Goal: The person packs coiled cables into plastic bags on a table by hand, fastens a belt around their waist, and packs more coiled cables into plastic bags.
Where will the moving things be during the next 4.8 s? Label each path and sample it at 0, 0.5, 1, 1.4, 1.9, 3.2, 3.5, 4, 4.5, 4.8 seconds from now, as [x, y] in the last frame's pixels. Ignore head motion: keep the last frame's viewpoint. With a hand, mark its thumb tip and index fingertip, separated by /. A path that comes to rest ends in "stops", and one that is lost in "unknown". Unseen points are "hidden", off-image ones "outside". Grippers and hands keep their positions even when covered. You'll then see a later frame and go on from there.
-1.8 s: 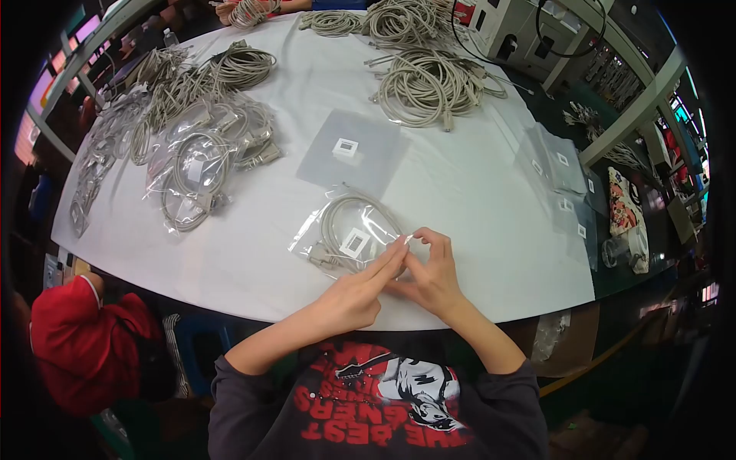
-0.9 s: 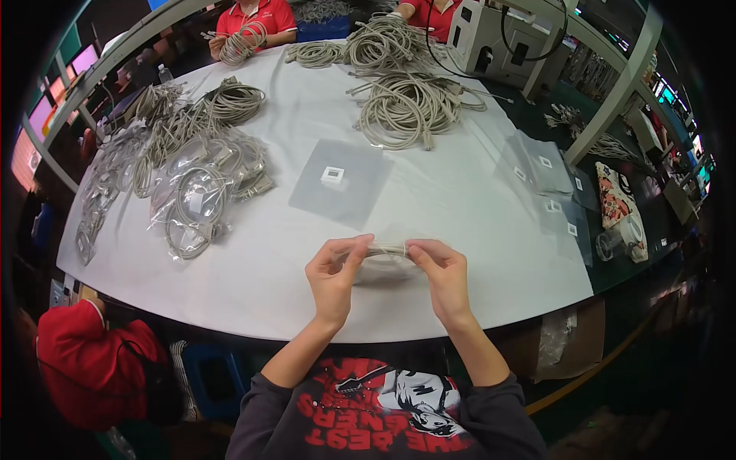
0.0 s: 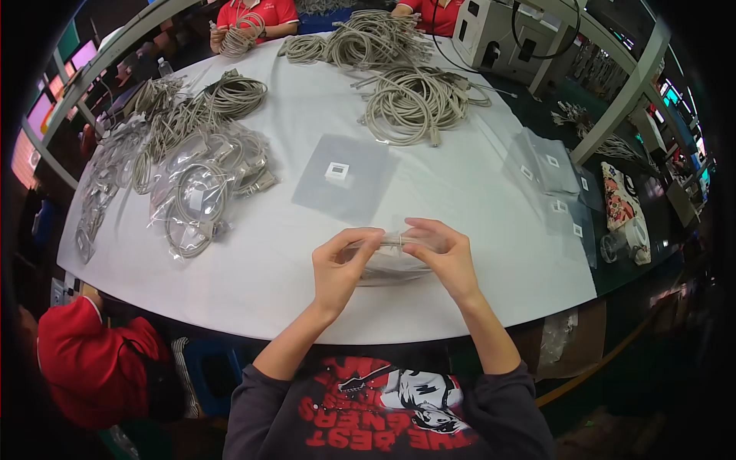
coiled cable in clear bag: [393, 255] [390, 258] [394, 263] [390, 254] [199, 167] [191, 161] stops
coiled beige cable: hidden hidden hidden hidden hidden [425, 55] [412, 68] [389, 73] [366, 190] [414, 203]
left hand: [380, 242]/[382, 236] [375, 252]/[378, 247] [385, 254]/[388, 249] [355, 221]/[368, 225] [183, 158]/[170, 158] [348, 230]/[350, 215] [347, 231]/[349, 216] [354, 236]/[357, 217] [308, 194]/[337, 185] [339, 209]/[376, 216]
right hand: [406, 246]/[404, 232] [398, 259]/[396, 247] [401, 259]/[401, 250] [432, 211]/[420, 219] [447, 215]/[433, 220] [448, 40]/[456, 44] [434, 51]/[442, 55] [424, 59]/[419, 68] [405, 209]/[396, 207] [454, 229]/[446, 228]

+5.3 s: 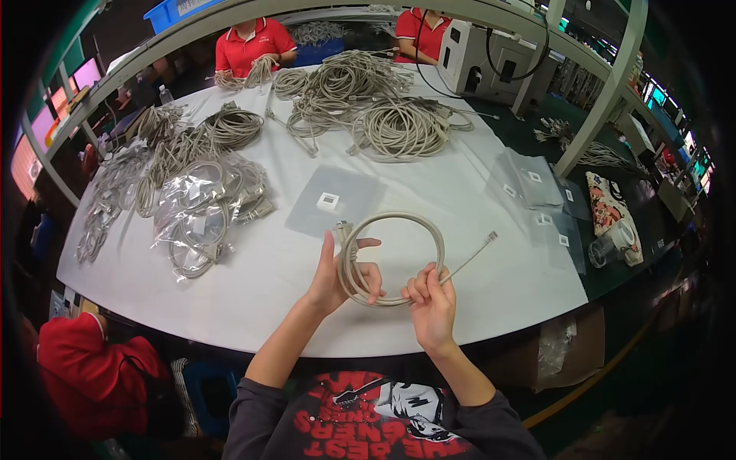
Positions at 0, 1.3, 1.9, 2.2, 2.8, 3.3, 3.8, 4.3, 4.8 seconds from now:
coiled beige cable: [392, 258] [354, 282] [352, 280] [367, 283] [378, 272] [359, 289] [357, 287] [357, 290] [349, 296]
left hand: [342, 236]/[380, 255] [354, 275]/[359, 283] [307, 268]/[364, 259] [334, 264]/[369, 256] [343, 266]/[358, 270] [346, 281]/[353, 281] [348, 283]/[357, 262] [333, 280]/[346, 281] [338, 284]/[351, 267]
right hand: [437, 268]/[427, 273] [363, 332]/[367, 316] [358, 329]/[357, 318] [368, 323]/[360, 316] [370, 318]/[372, 314] [363, 333]/[368, 325] [359, 333]/[362, 325] [359, 336]/[363, 330] [352, 343]/[357, 333]

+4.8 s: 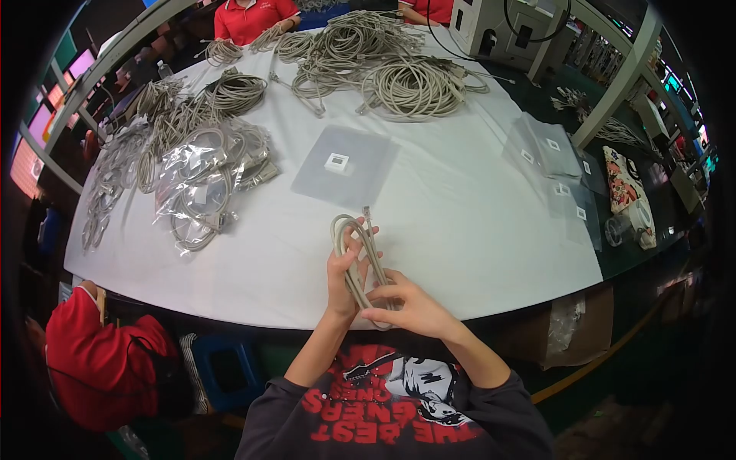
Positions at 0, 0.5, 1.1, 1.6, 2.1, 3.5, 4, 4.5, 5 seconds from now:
coiled beige cable: [360, 264] [366, 261] [454, 255] [451, 264] [437, 237] [413, 224] [381, 229] [367, 212] [395, 236]
clear plastic bag with label: [342, 167] [342, 167] [347, 167] [348, 165] [344, 167] [397, 180] [364, 213] [363, 213] [395, 241]
left hand: [348, 251]/[363, 232] [363, 253]/[369, 247] [340, 185]/[331, 172] [337, 182]/[329, 178] [324, 173]/[327, 169] [375, 236]/[399, 198] [364, 260]/[387, 215] [317, 247]/[330, 223] [357, 233]/[350, 231]
right hand: [363, 316]/[369, 305] [364, 311]/[367, 303] [484, 285]/[470, 305] [497, 297]/[483, 321] [467, 223]/[458, 229] [417, 265]/[423, 258] [400, 276]/[396, 248] [418, 225]/[421, 202] [423, 229]/[426, 213]

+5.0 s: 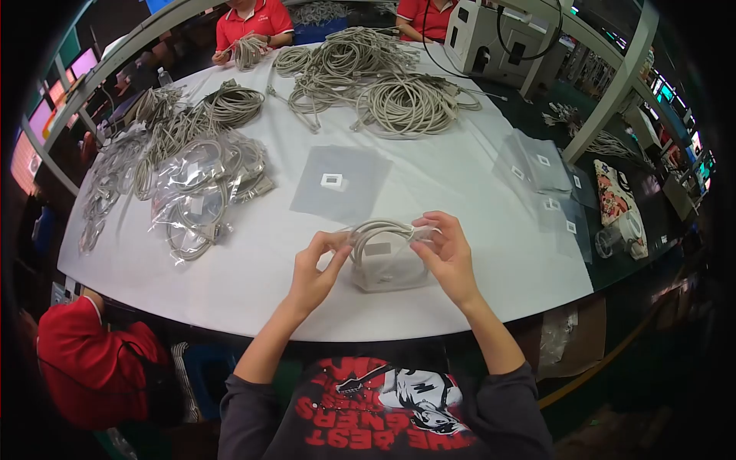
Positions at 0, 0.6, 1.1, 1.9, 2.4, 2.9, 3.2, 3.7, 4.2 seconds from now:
coiled beige cable: [385, 251] [378, 267] [401, 264] [407, 265] [402, 262] [412, 249] [397, 252] [385, 251] [375, 246]
clear plastic bag with label: [385, 255] [378, 270] [401, 264] [407, 263] [402, 260] [412, 250] [397, 253] [385, 251] [376, 246]
left hand: [349, 248]/[342, 245] [358, 259]/[359, 255] [347, 272]/[352, 256] [388, 253]/[385, 248] [382, 247]/[379, 243] [377, 233]/[379, 226] [374, 234]/[378, 234] [373, 230]/[376, 229] [352, 215]/[355, 213]
right hand: [413, 244]/[416, 228] [398, 261]/[396, 253] [435, 221]/[419, 223] [411, 261]/[411, 249] [426, 260]/[431, 251] [452, 239]/[446, 232] [416, 242]/[409, 236] [397, 239]/[392, 228] [404, 218]/[396, 213]

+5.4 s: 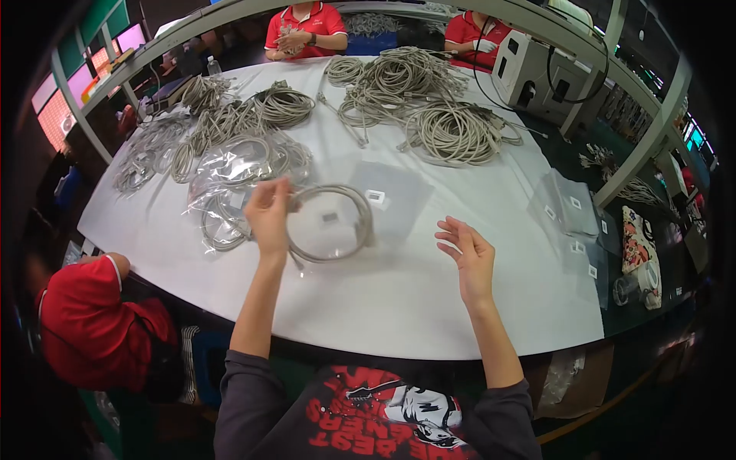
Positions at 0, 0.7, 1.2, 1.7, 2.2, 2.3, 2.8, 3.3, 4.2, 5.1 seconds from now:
coiled beige cable: [329, 223] [274, 212] stops
clear plastic bag with label: [329, 223] [274, 210] stops
coiled beige cable: hidden [445, 129] [462, 96] [488, 202] [438, 248] [427, 261] [416, 274] [404, 293] [384, 283] [398, 287]
left hand: [283, 181]/[288, 183] [364, 251]/[367, 232] [350, 252]/[358, 242] [375, 267]/[384, 260] [368, 262]/[395, 255] [362, 263]/[391, 259] [349, 251]/[386, 257] [380, 275]/[390, 284] [372, 272]/[384, 284] [403, 287]/[410, 271]
right hand: [466, 223]/[445, 224] [452, 125]/[453, 117] [473, 89]/[477, 86] [479, 173]/[478, 182] [473, 266]/[457, 272] [478, 268]/[460, 270] [481, 279]/[446, 283] [442, 279]/[429, 308] [379, 337]/[387, 321] [383, 332]/[387, 321]

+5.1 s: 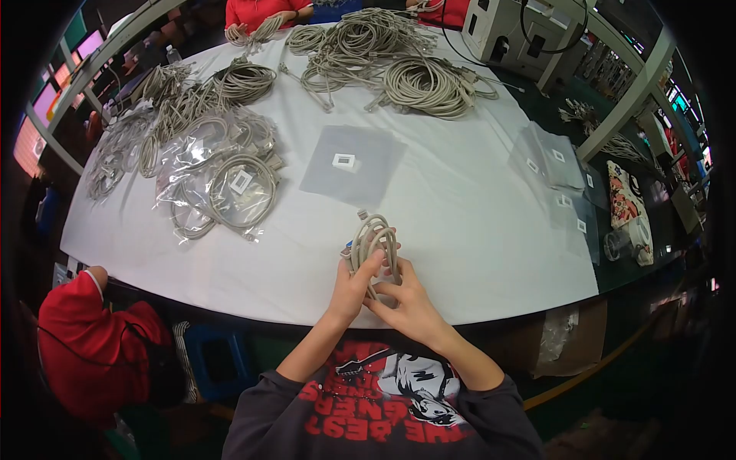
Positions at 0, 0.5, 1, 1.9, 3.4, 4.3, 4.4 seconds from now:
coiled beige cable: [375, 253] [449, 263] [441, 275] [394, 232] [393, 232] [380, 230] [380, 243]
clear plastic bag with label: [348, 166] [348, 166] [354, 166] [356, 160] [369, 224] [380, 231] [379, 244]
left hand: [380, 253]/[387, 234] [353, 201]/[346, 187] [347, 179]/[340, 175] [332, 174]/[338, 166] [375, 275]/[400, 234] [316, 219]/[321, 202] [335, 223]/[337, 211]
right hand: [366, 304]/[368, 292] [479, 286]/[469, 303] [482, 300]/[471, 317] [391, 276]/[396, 269] [397, 277]/[402, 249] [436, 222]/[441, 211] [430, 231]/[437, 222]

